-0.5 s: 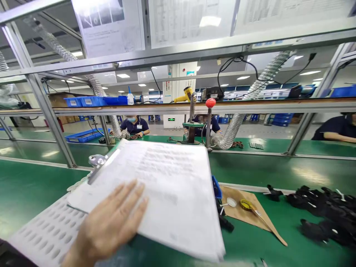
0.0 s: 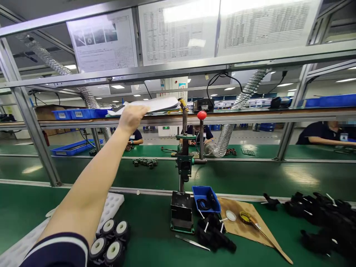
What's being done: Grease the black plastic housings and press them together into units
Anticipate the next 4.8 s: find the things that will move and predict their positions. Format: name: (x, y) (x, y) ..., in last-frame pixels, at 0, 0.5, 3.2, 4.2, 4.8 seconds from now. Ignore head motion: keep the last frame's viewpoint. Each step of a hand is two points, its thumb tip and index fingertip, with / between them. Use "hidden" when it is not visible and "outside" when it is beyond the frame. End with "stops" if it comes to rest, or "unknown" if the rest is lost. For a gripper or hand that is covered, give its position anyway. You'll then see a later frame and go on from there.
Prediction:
clipboard with white paper sheets: (149, 108) (164, 115) hidden hidden hidden
black cylindrical housing with white rotor: (115, 253) (115, 253) (115, 253) outside outside
black plastic cover with nozzles: hidden hidden hidden (205, 224) (208, 236)
left hand: (143, 112)/(148, 109) (162, 121)/(160, 106) (146, 191)/(149, 176) outside/(181, 257) outside/(183, 239)

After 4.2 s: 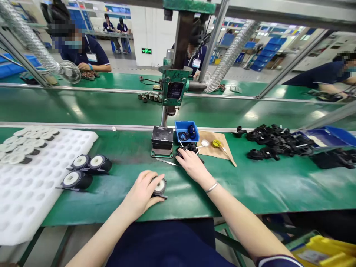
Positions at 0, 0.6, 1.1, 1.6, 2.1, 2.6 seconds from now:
black cylindrical housing with white rotor: (159, 187) (167, 180) (167, 182) (165, 183) stops
black plastic cover with nozzles: (186, 151) (189, 160) (170, 170) (167, 176) stops
left hand: (161, 196)/(163, 176) (169, 189)/(165, 163) (169, 190)/(163, 162) (169, 190)/(166, 164) (168, 190)/(168, 170) (168, 190)/(170, 174)
right hand: (181, 161)/(176, 159) (194, 155)/(188, 155) (172, 169)/(170, 164) (169, 180)/(164, 171) (169, 183)/(168, 173) (169, 183)/(166, 173)

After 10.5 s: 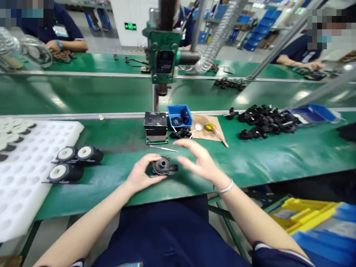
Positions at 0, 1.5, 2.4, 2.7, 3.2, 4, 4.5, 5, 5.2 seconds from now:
black cylindrical housing with white rotor: (159, 169) (163, 171) (163, 177) (168, 183) (175, 195) (177, 196) (174, 193) stops
black plastic cover with nozzles: (164, 165) (168, 169) (169, 178) (171, 199) (181, 215) (182, 217) (178, 210) (183, 207) (184, 197)
left hand: (160, 174)/(155, 154) (168, 182)/(164, 156) (168, 182)/(167, 160) (171, 209)/(166, 167) (175, 233)/(170, 174) (179, 241)/(175, 173) (181, 229)/(174, 173) (179, 226)/(176, 167) (171, 198)/(179, 174)
right hand: (181, 157)/(178, 143) (167, 178)/(162, 163) (176, 183)/(169, 154) (175, 205)/(170, 162) (179, 227)/(177, 174) (182, 232)/(183, 178) (180, 225)/(178, 173) (187, 208)/(172, 167) (188, 189)/(172, 162)

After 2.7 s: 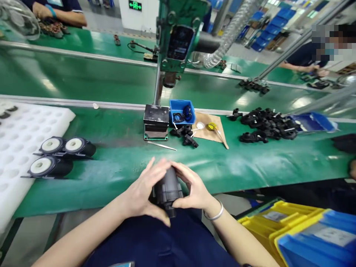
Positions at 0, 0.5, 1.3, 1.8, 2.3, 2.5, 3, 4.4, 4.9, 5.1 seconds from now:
black cylindrical housing with white rotor: (166, 185) (174, 201) (176, 203) (174, 198) (173, 195) (171, 197) (177, 198) (175, 220) (162, 182) (160, 176)
black plastic cover with nozzles: (170, 205) (181, 226) (182, 228) (178, 221) (184, 218) (185, 206) (186, 194) (179, 226) (191, 170) (183, 165)
left hand: (168, 213)/(166, 169) (172, 242)/(170, 177) (175, 251)/(177, 178) (179, 239)/(176, 177) (176, 234)/(178, 170) (169, 202)/(180, 178) (188, 212)/(179, 179) (187, 246)/(184, 213) (166, 199)/(170, 172) (159, 190)/(168, 165)
right hand: (173, 211)/(170, 163) (176, 235)/(179, 178) (179, 240)/(185, 183) (177, 233)/(179, 177) (187, 217)/(173, 170) (190, 196)/(172, 164) (189, 178)/(179, 184) (178, 201)/(176, 209) (194, 158)/(189, 161) (188, 158)/(186, 156)

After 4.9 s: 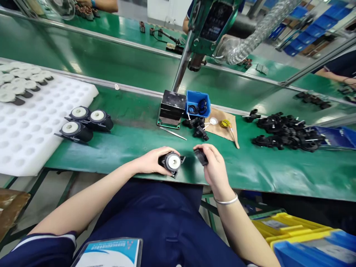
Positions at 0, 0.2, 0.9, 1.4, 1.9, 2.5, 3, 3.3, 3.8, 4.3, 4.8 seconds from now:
black plastic cover with nozzles: (201, 156) (192, 153) (190, 145) stops
left hand: (173, 177)/(180, 155) (167, 170)/(178, 149) (169, 171)/(165, 146) (168, 170)/(167, 148) (167, 167)/(168, 150) (167, 152)/(167, 151) (163, 161)/(166, 146) (163, 168)/(167, 163) (164, 172)/(169, 164) (166, 169)/(169, 165) (165, 167)/(169, 163)
right hand: (205, 146)/(199, 149) (198, 147)/(195, 146) (177, 154)/(170, 146) (174, 149)/(175, 152) (176, 149)/(177, 153) (178, 153)/(175, 150) (184, 159)/(178, 156) (184, 163)/(177, 160) (181, 167)/(179, 155) (182, 166)/(180, 159) (181, 165)/(181, 156)

